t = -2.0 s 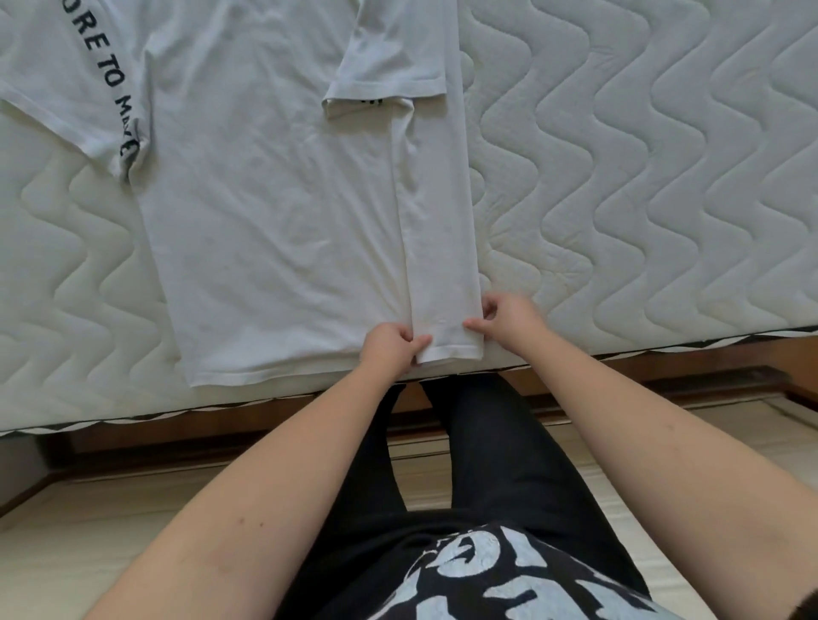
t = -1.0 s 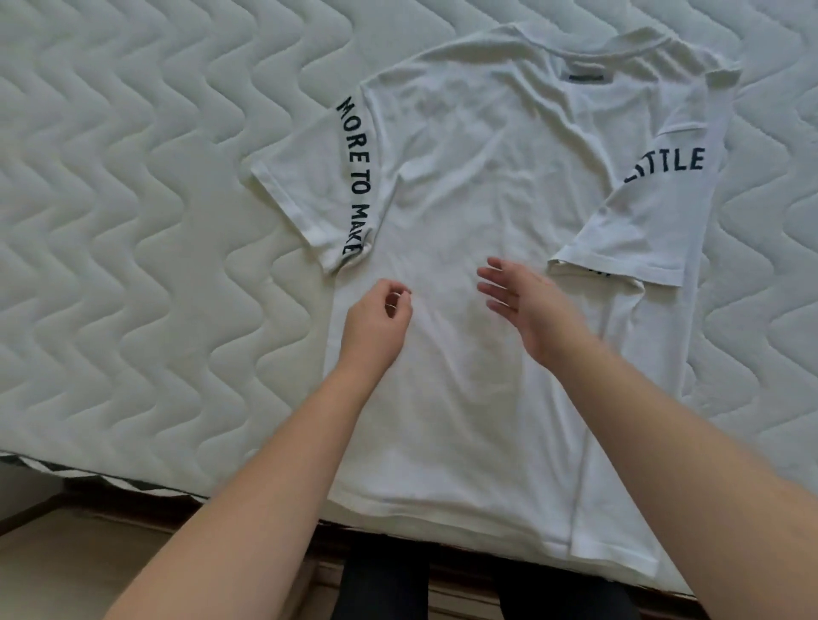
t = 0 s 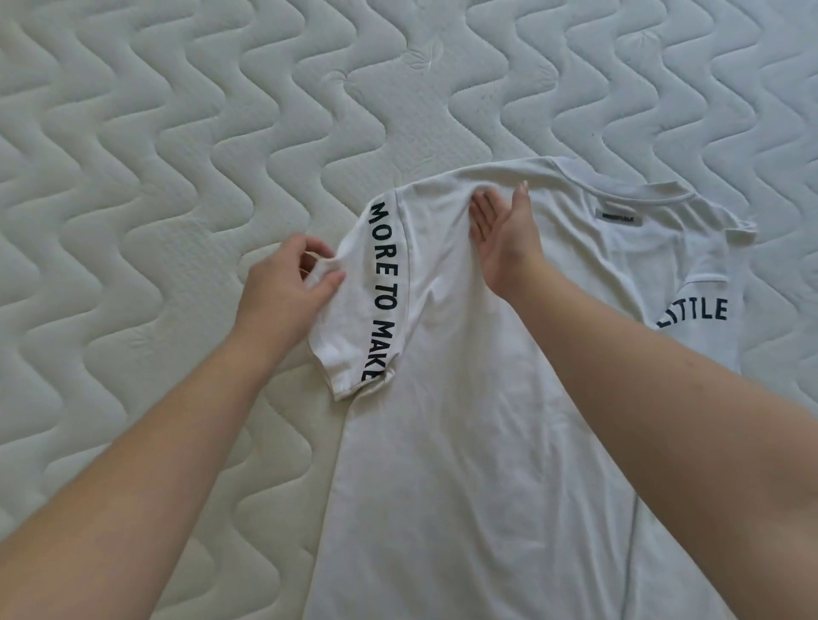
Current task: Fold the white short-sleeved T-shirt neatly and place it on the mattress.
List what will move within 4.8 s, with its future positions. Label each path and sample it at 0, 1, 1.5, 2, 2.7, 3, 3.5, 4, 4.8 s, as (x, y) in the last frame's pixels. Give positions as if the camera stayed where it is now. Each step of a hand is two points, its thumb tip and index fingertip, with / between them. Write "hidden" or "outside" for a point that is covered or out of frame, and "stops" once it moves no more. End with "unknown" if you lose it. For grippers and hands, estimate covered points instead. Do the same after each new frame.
white short-sleeved T-shirt: (530, 403) (566, 417) (562, 424) (591, 432) (580, 412) (578, 414) (576, 403) (593, 428) (603, 447)
left hand: (341, 270)/(330, 255) (448, 339)/(437, 316) (404, 391)/(383, 370) (489, 402)/(469, 418) (458, 353)/(442, 333) (466, 362)/(448, 355) (466, 409)/(433, 402) (431, 541)/(413, 518) (489, 615)/(488, 619)
right hand: (520, 186)/(481, 193) (500, 250)/(521, 256) (525, 313)/(544, 313) (608, 237)/(613, 224) (541, 227)/(559, 193) (533, 201)/(542, 199) (584, 297)/(617, 280) (598, 301)/(602, 315) (513, 486)/(519, 503)

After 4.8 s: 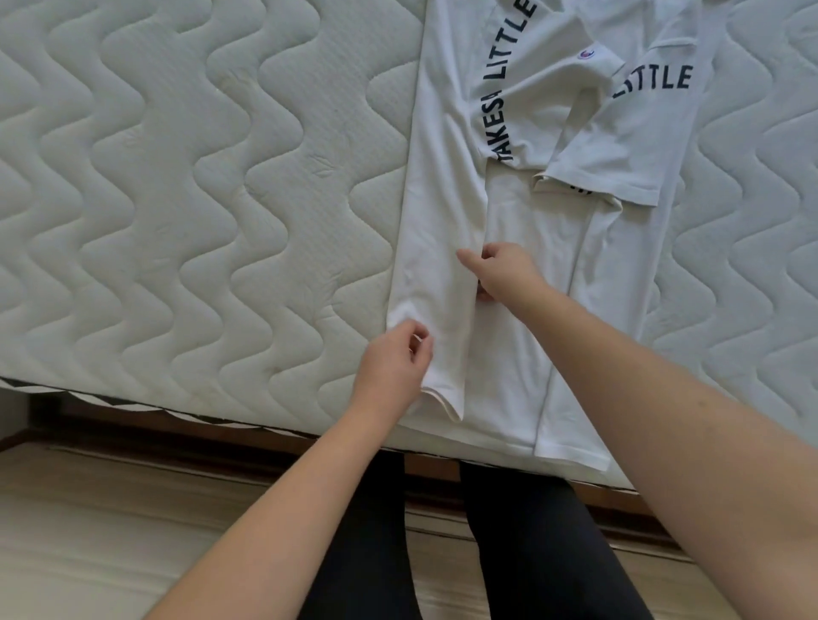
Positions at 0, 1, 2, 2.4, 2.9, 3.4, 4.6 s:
left hand: (429, 336)/(428, 340) (372, 422)/(366, 423) (361, 414)/(363, 426) (379, 378)/(359, 363) (375, 377)/(356, 377) (434, 219)/(426, 167) outside
right hand: (459, 252)/(467, 272) (445, 351)/(441, 346) (424, 407)/(441, 424) (438, 337)/(447, 355) (444, 296)/(462, 317) (469, 199)/(477, 219) (554, 47)/(573, 47)

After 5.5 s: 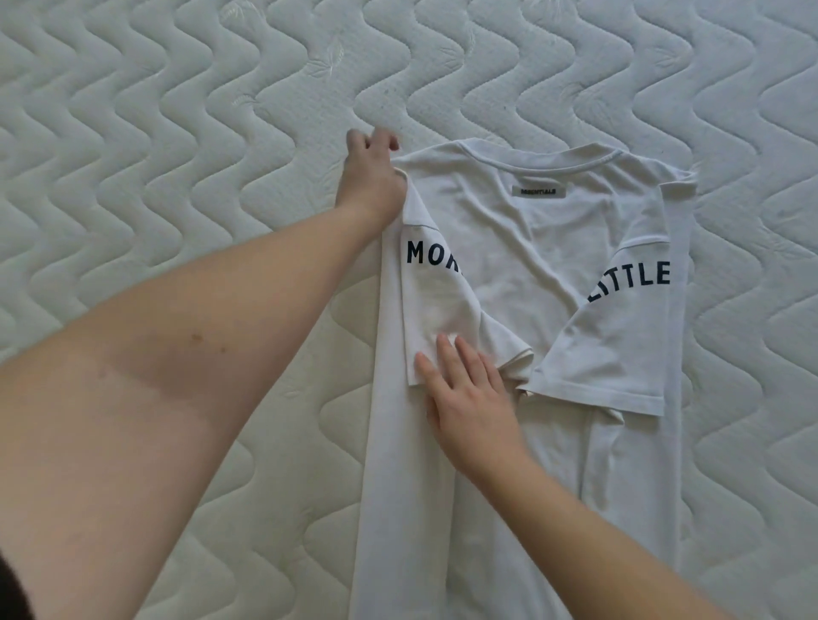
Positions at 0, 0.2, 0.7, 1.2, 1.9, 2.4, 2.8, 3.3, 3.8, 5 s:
white short-sleeved T-shirt: (524, 409) (526, 409) (519, 420) (518, 423) (518, 422) (522, 418) (526, 437) (552, 550) outside outside
left hand: (389, 171)/(391, 153) (422, 232)/(399, 234) (413, 263)/(403, 269) (429, 313)/(401, 278) (510, 378)/(490, 322) (380, 562)/(346, 530) outside outside outside outside
right hand: (441, 396)/(425, 355) (506, 384)/(500, 316) (516, 370)/(502, 361) (498, 365)/(517, 363) (563, 385)/(584, 336) (633, 617)/(672, 586) outside outside outside outside

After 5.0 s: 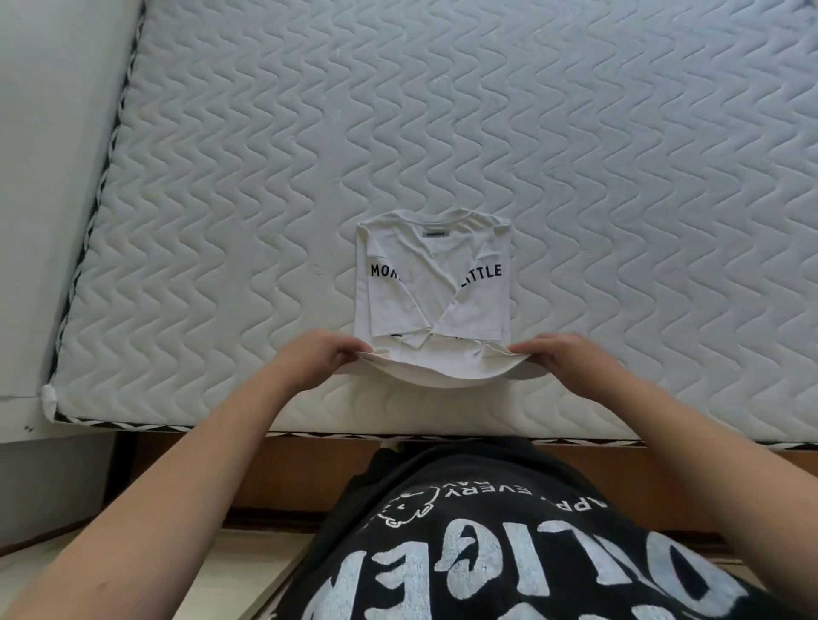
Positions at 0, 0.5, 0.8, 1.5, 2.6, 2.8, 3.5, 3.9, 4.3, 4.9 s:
white short-sleeved T-shirt: (435, 313) (430, 288) (428, 282) (435, 289) (438, 292) (438, 292) (432, 244) (433, 120) (433, 208) (439, 238)
left hand: (349, 351)/(369, 348) (349, 279)/(368, 283) (365, 231)/(380, 233) (376, 216)/(378, 215) (386, 215)/(382, 213) (385, 225)/(378, 218) (374, 188)/(380, 183) (345, 108)/(354, 102) (365, 244)/(380, 242) (373, 266)/(365, 262)
right hand: (528, 356)/(508, 352) (503, 279)/(495, 277) (490, 238)/(481, 237) (485, 213)/(483, 212) (480, 220)/(489, 212) (480, 223)/(490, 215) (490, 190)/(493, 187) (511, 115)/(506, 108) (503, 251)/(493, 243) (509, 272)/(518, 269)

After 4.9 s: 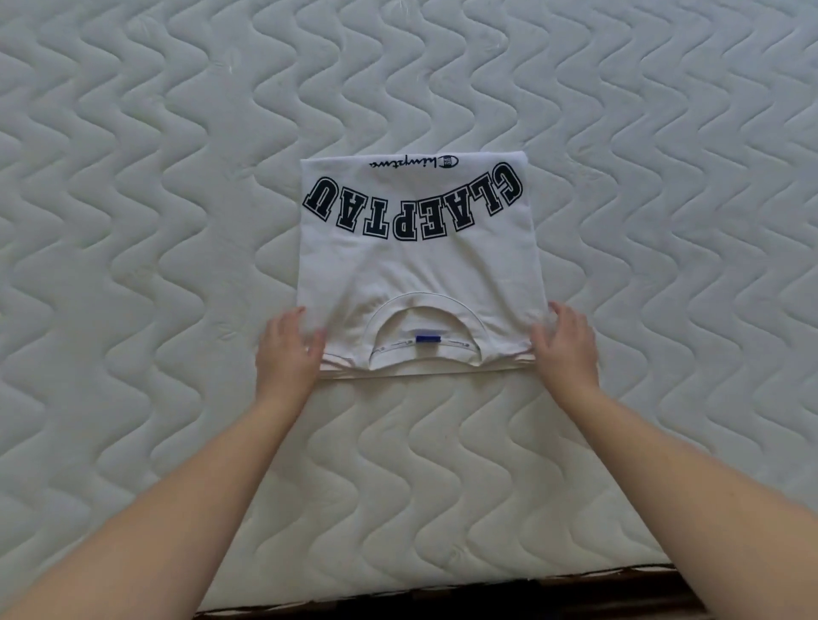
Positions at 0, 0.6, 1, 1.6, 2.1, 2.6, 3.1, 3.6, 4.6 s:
white short-sleeved T-shirt: (419, 266) (424, 291) (423, 297) (424, 300) (424, 300) (424, 293) (453, 292) (545, 331) (561, 351)
left hand: (318, 327)/(305, 316) (323, 361)/(311, 360) (354, 291)/(342, 261) (416, 215)/(408, 180) (357, 214)/(345, 179) (347, 344)/(322, 333) (354, 300)/(343, 291) (473, 236)/(475, 223) (456, 315)/(453, 298)
right hand: (538, 325)/(547, 314) (527, 354)/(540, 361) (509, 292)/(532, 262) (429, 216)/(437, 184) (489, 191)/(492, 175) (485, 196)/(504, 186) (563, 230)/(573, 230) (662, 387)/(667, 397) (551, 300)/(553, 271)

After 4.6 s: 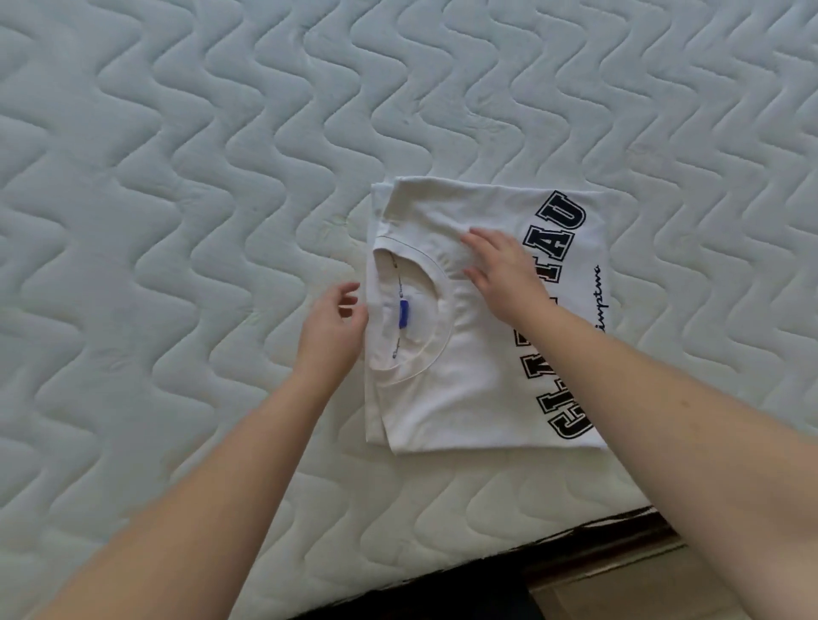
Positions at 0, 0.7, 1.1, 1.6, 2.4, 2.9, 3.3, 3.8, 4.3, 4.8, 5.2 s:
white short-sleeved T-shirt: (486, 320) (480, 322) (475, 317) (474, 318) hidden hidden hidden hidden hidden outside outside
left hand: (362, 302)/(358, 283) (385, 406)/(389, 424) (447, 435)/(427, 424) (441, 408)/(442, 400) unknown
right hand: (464, 268)/(464, 236) (410, 222)/(415, 190) (425, 223)/(426, 205) (460, 221)/(462, 215) unknown

